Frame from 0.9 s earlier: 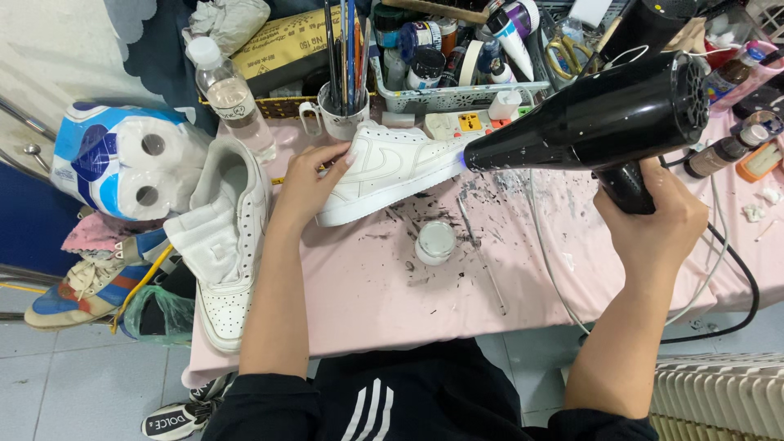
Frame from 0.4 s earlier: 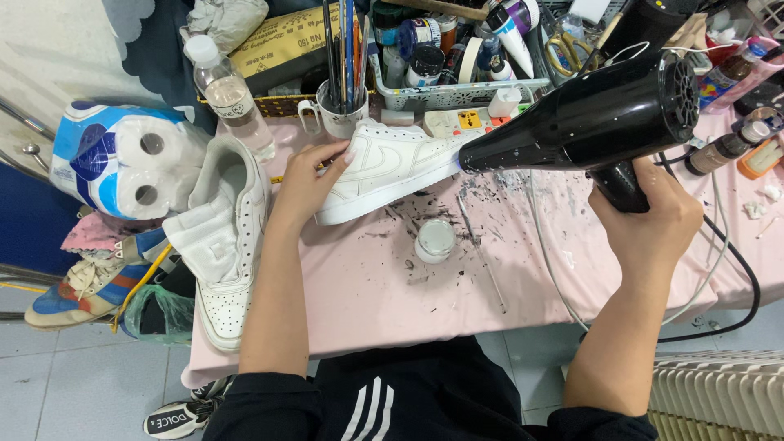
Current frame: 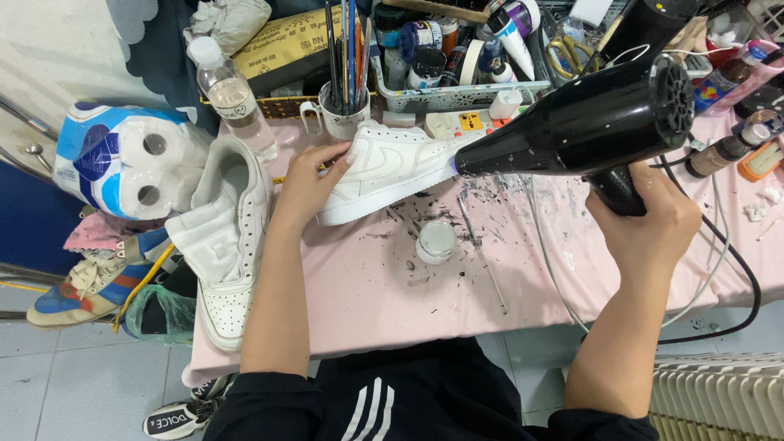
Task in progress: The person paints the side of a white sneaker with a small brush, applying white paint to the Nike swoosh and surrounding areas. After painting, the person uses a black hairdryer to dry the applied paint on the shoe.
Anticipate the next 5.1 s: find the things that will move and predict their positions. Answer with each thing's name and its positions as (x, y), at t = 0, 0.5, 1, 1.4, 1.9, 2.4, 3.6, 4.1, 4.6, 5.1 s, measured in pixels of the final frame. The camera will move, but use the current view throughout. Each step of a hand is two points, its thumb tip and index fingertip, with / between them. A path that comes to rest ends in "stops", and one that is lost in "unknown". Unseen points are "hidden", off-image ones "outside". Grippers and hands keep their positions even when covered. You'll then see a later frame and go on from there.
black hairdryer: (593, 125) (497, 142) (567, 126) (634, 115) (508, 150) (446, 162) (550, 135) (617, 118) (605, 108) (632, 99)
white Nike sneaker: (392, 168) (375, 168) (386, 167) (390, 167) (378, 167) (356, 162) (384, 168) (391, 168) stops
right hand: (597, 193)/(621, 166) (526, 197)/(543, 163) (579, 189)/(599, 166) (636, 192)/(659, 165) (537, 201)/(553, 180) (482, 209)/(492, 181) (562, 191)/(581, 168) (622, 186)/(646, 163) (612, 178)/(639, 152) (632, 173)/(657, 147)

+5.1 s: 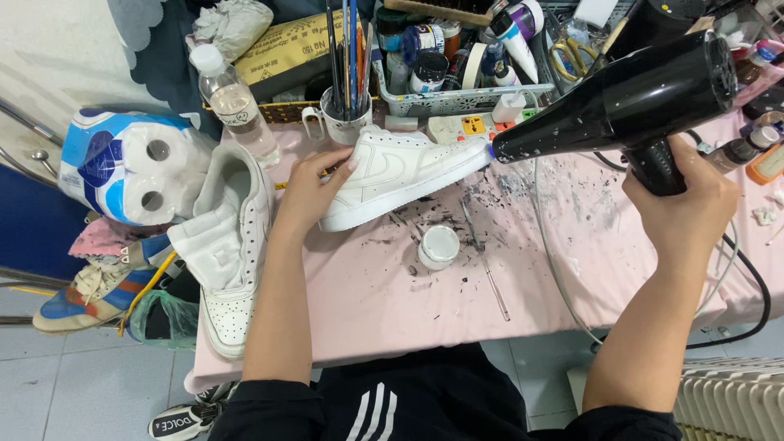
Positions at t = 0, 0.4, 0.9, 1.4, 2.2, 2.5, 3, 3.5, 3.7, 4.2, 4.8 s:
black hairdryer: (635, 103) (615, 117) (625, 111) (638, 105) (465, 151) (421, 172) (511, 144) (592, 125) (618, 116) (633, 104) (582, 122)
white Nike sneaker: (397, 173) (396, 174) (394, 175) (396, 174) (362, 173) (351, 174) (377, 175) (391, 174) stops
right hand: (636, 177)/(661, 150) (622, 187)/(647, 157) (624, 183)/(652, 152) (635, 181)/(662, 146) (504, 207)/(515, 171) (468, 216)/(473, 181) (544, 202)/(560, 169) (607, 188)/(626, 165) (632, 188)/(653, 165) (638, 178)/(662, 148) (593, 188)/(616, 163)

